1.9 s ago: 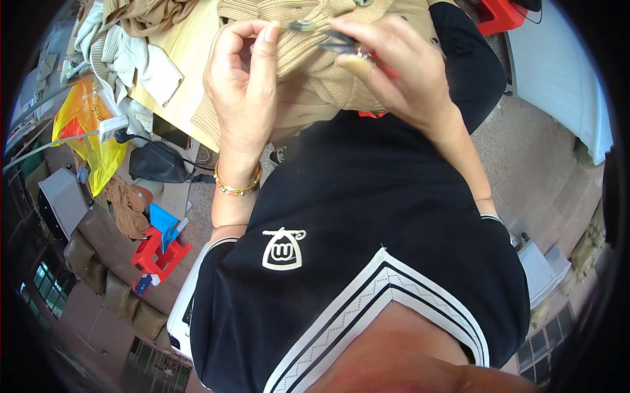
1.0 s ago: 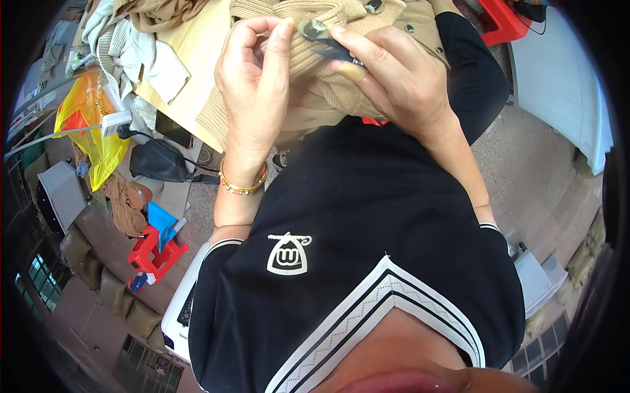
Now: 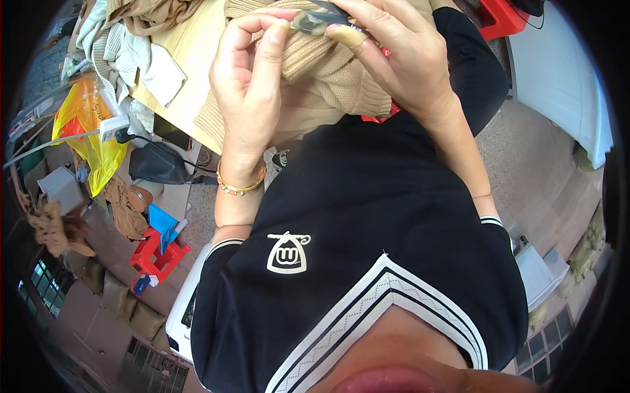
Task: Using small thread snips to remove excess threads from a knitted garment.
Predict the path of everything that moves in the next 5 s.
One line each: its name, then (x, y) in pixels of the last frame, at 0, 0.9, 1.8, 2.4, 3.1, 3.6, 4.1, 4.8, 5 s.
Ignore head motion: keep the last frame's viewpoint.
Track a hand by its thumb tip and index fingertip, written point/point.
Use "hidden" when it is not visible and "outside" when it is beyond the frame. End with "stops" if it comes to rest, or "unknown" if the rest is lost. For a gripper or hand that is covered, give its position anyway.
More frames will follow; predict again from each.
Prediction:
black thread snips: (333, 15) (322, 26) (319, 21) (342, 35) (458, 47) (469, 49) (462, 38) (426, 64) (406, 63)
tan knitted cardigan: (315, 69) (308, 67) (308, 67) (312, 73) (342, 69) (365, 70) (333, 71) (350, 72) (358, 75)
left hand: (276, 29)/(284, 21) (271, 23)/(279, 19) (267, 20)/(281, 12) (260, 25)/(266, 4) (328, 23)/outside (284, 0)/(284, 2) outside/(284, 4) (330, 21)/(337, 28) (342, 23)/(353, 29)
right hand: (336, 28)/outside (336, 43)/(327, 15) (323, 31)/(319, 4) (333, 53)/(336, 22) (413, 68)/(402, 13) (443, 48)/(429, 43) (447, 35)/(425, 32) (412, 70)/(425, 27) (396, 75)/(407, 29)

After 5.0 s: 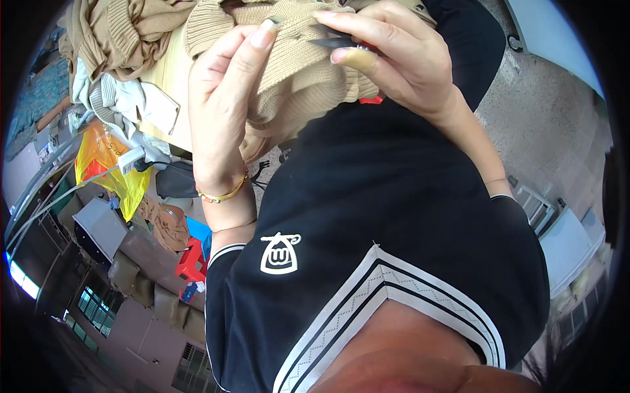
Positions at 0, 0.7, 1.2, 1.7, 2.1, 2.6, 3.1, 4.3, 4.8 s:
black thread snips: (341, 43) (353, 39) (591, 148) (584, 111) (456, 42) (359, 53) hidden (477, 48) (456, 47)
tan knitted cardigan: (295, 74) (294, 57) (381, 76) (379, 44) (257, 84) (270, 65) outside hidden hidden
tan knitted cardigan: (128, 34) (128, 34) (128, 34) (128, 34) (128, 34) (128, 34) (128, 34) (128, 34) outside
left hand: (261, 31)/(281, 29) (292, 50)/(305, 50) (388, 36)/(409, 13) outside (137, 122)/(149, 116) (265, 90)/(206, 16) (341, 88)/outside unknown
right hand: (337, 59)/(325, 7) (336, 71)/(322, 22) (549, 191)/(543, 134) (564, 119)/(551, 101) (438, 54)/(420, 50) (340, 73)/(338, 62) unknown

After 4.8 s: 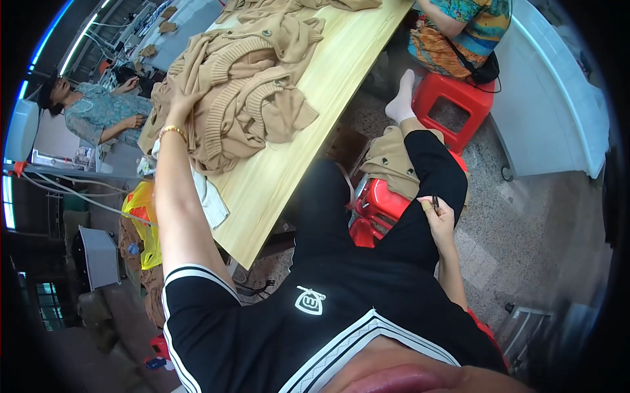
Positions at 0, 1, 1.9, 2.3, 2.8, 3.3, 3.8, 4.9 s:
black thread snips: (435, 203) (440, 205) (429, 211) (430, 210) (357, 210) (332, 175) (329, 168) (328, 174)
tan knitted cardigan: (236, 88) (236, 112) (263, 94) (264, 142) (298, 183) (288, 182) (274, 181) (275, 173)
left hand: (201, 86)/(194, 83) (124, 257)/(147, 229) (240, 130)/(238, 120) (249, 232)/(254, 216) (293, 198)/(300, 188) (302, 189)/(304, 175) (307, 188)/(302, 167) (308, 183)/(306, 166)
right hand: (424, 203)/(420, 202) (430, 203)/(426, 203) (423, 208)/(421, 207) (418, 206)/(416, 205) (344, 210)/(329, 192) (322, 178)/(309, 166) (314, 176)/(309, 166) (335, 183)/(324, 168)

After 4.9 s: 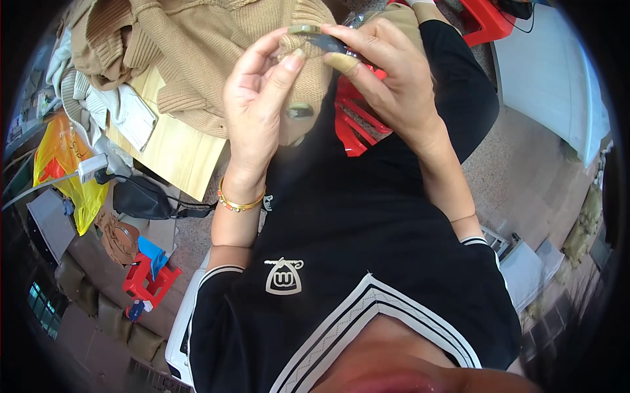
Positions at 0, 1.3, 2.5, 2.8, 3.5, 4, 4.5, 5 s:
black thread snips: (333, 45) (371, 93) (334, 72) (334, 74) (329, 81) (320, 84) (315, 82) (345, 70)
tan knitted cardigan: (212, 54) (220, 94) (214, 80) (216, 82) (215, 75) (217, 80) stops
left hand: (293, 61)/(286, 29) (287, 68)/(276, 25) (286, 84)/(281, 81) (285, 82)/(281, 79) (283, 81)/(279, 80) (288, 86)/(283, 83) (292, 94)/(291, 90) (298, 126)/(279, 112)
right hand: (342, 62)/(326, 35) (331, 97)/(334, 60) (310, 80)/(301, 70) (308, 79)/(297, 66) (332, 90)/(325, 63) (324, 91)/(320, 71) (321, 88)/(320, 71) (316, 69)/(310, 45)

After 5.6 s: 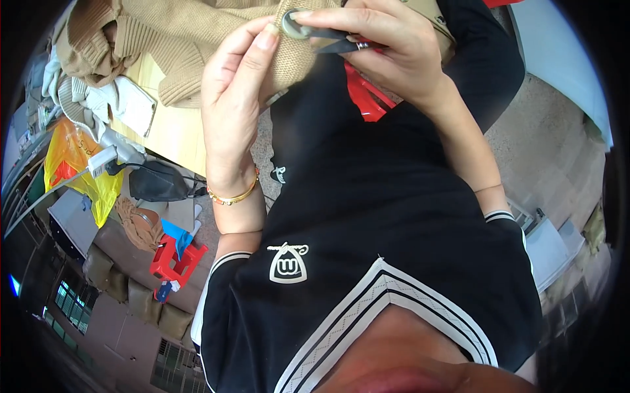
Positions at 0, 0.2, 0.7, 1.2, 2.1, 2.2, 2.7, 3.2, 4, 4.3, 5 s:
black thread snips: (337, 41) (340, 25) (352, 8) (332, 15) (330, 16) (326, 15) (327, 12) (329, 11) (357, 10) (363, 14) (376, 27)
tan knitted cardigan: (187, 39) (187, 31) (191, 26) (197, 29) (190, 48) (191, 50) (195, 45) (198, 43) (195, 47) (191, 47) (200, 27)
left hand: (268, 35)/(277, 17) (274, 33)/(282, 11) (276, 28)/(274, 4) (275, 32)/(267, 6) (280, 32)/(280, 10) (282, 33)/(282, 11) (285, 26)/(290, 6) (283, 28)/(287, 9) (278, 23)/(284, 2) (283, 42)/(282, 14) (275, 51)/(274, 22)
right hand: (344, 44)/(304, 10) (330, 29)/outside (319, 23)/outside (318, 29)/(313, 12) (342, 28)/outside (340, 27)/outside (342, 21)/outside (348, 22)/outside (328, 24)/outside (322, 10)/(322, 6) (334, 31)/outside

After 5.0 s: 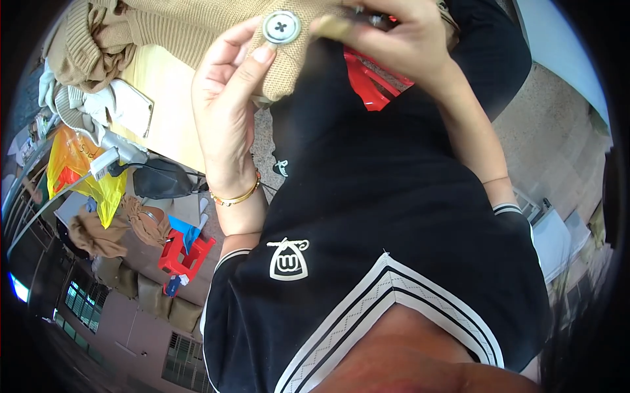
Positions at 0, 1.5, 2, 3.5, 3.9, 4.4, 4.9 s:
black thread snips: (372, 15) (327, 10) (327, 9) (327, 21) (334, 21) (343, 22) (354, 1)
tan knitted cardigan: (187, 28) (187, 25) (188, 27) (181, 49) (189, 33) (181, 14) (184, 5)
left hand: (266, 46)/(264, 16) (291, 33)/(282, 5) (292, 30)/outside (258, 41)/(264, 2) (285, 46)/(275, 13) (260, 40)/(248, 3) (287, 27)/outside
right hand: (327, 22)/outside (337, 26)/outside (339, 23)/outside (296, 37)/(289, 16) outside (320, 32)/outside (318, 7)/outside

